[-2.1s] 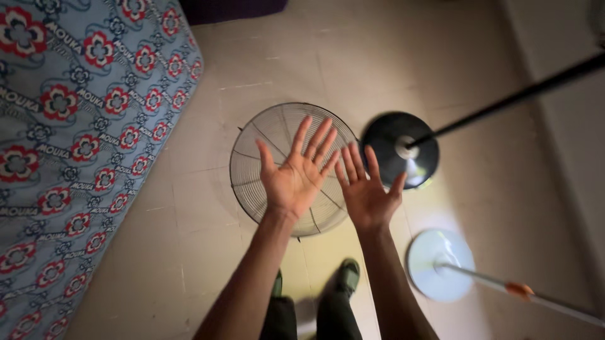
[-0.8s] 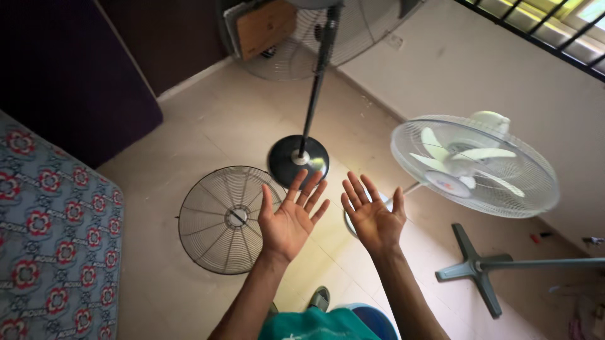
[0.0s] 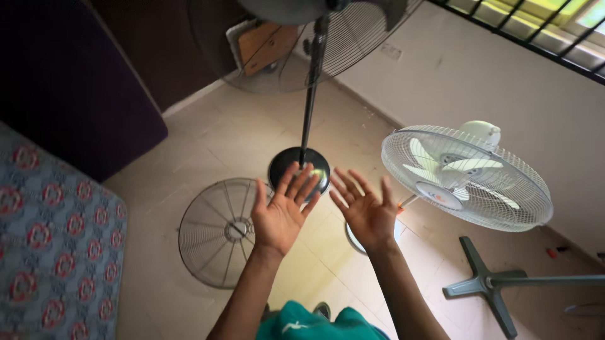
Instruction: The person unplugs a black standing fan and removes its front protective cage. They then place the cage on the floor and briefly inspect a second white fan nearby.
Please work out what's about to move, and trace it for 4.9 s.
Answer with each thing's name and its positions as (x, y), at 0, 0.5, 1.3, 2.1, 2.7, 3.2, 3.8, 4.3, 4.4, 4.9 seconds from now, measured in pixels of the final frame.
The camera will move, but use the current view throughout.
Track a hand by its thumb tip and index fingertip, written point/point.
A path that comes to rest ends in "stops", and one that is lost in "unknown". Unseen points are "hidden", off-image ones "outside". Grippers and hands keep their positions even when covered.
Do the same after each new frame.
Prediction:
left hand: (258, 177)/(299, 163) (301, 180)/(307, 169) (321, 200)/(325, 177) (330, 230)/(346, 243) (363, 268)/(363, 258) (342, 286)/(361, 295) (350, 291)/(362, 295) (373, 273)/(389, 279) (373, 271)/(389, 277) (373, 246)/(400, 254)
right hand: (387, 176)/(350, 171) (328, 194)/(308, 183) (337, 186)/(300, 182) (366, 227)/(337, 224) (383, 271)/(340, 262) (402, 306)/(357, 305) (383, 313)/(360, 309) (409, 299)/(389, 292) (411, 298)/(390, 290) (454, 290)/(409, 272)

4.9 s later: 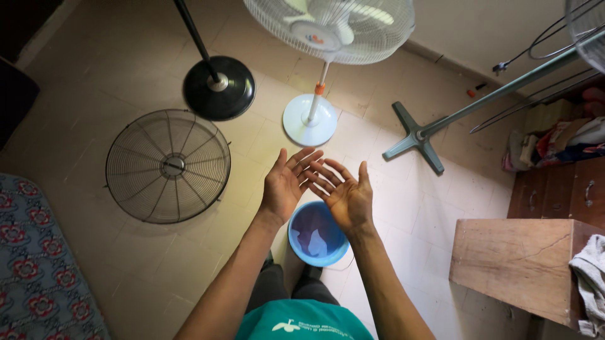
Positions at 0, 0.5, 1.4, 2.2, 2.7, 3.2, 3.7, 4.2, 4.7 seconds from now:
white standing fan: (326, 28) (326, 28) (358, 14) (347, 31) (348, 31) (350, 29) (346, 26) (345, 24) (342, 28)
left hand: (281, 150)/(312, 148) (289, 122)/(309, 125) outside (284, 3)/(279, 18) (280, 16)/(274, 29) (285, 8)/(272, 26) (286, 9)/(282, 20) outside/(282, 13) (280, 13)/(282, 19)
right hand: (366, 162)/(325, 162) (355, 134)/(319, 137) (328, 60)/(315, 66) (297, 34)/(307, 41) (296, 18)/(309, 40) (314, 17)/(355, 39) (328, 18)/(362, 16) (327, 13)/(359, 13) (325, 13)/(355, 24)

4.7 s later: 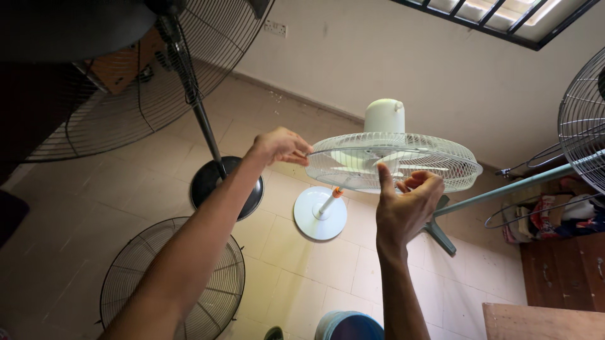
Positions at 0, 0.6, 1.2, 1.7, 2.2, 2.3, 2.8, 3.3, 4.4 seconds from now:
white standing fan: (383, 163) (384, 165) (387, 167) (381, 166) (361, 164) (361, 161) (374, 152) (365, 151) (356, 156)
left hand: (313, 148)/(313, 150) (315, 155)/(307, 163) (300, 160)/(295, 172) (306, 149)/(297, 146) (305, 162)/(291, 161) (309, 160)/(290, 160) (328, 160)/(325, 166) (339, 175)/(327, 173) (351, 172)/(331, 173)
right hand: (377, 165)/(411, 175) (376, 166)/(427, 162) (377, 169)/(428, 169) (395, 163)/(416, 170) (397, 161)/(416, 146) (394, 160)/(409, 145) (400, 155)/(412, 140) (384, 151)/(403, 131) (367, 150)/(365, 143)

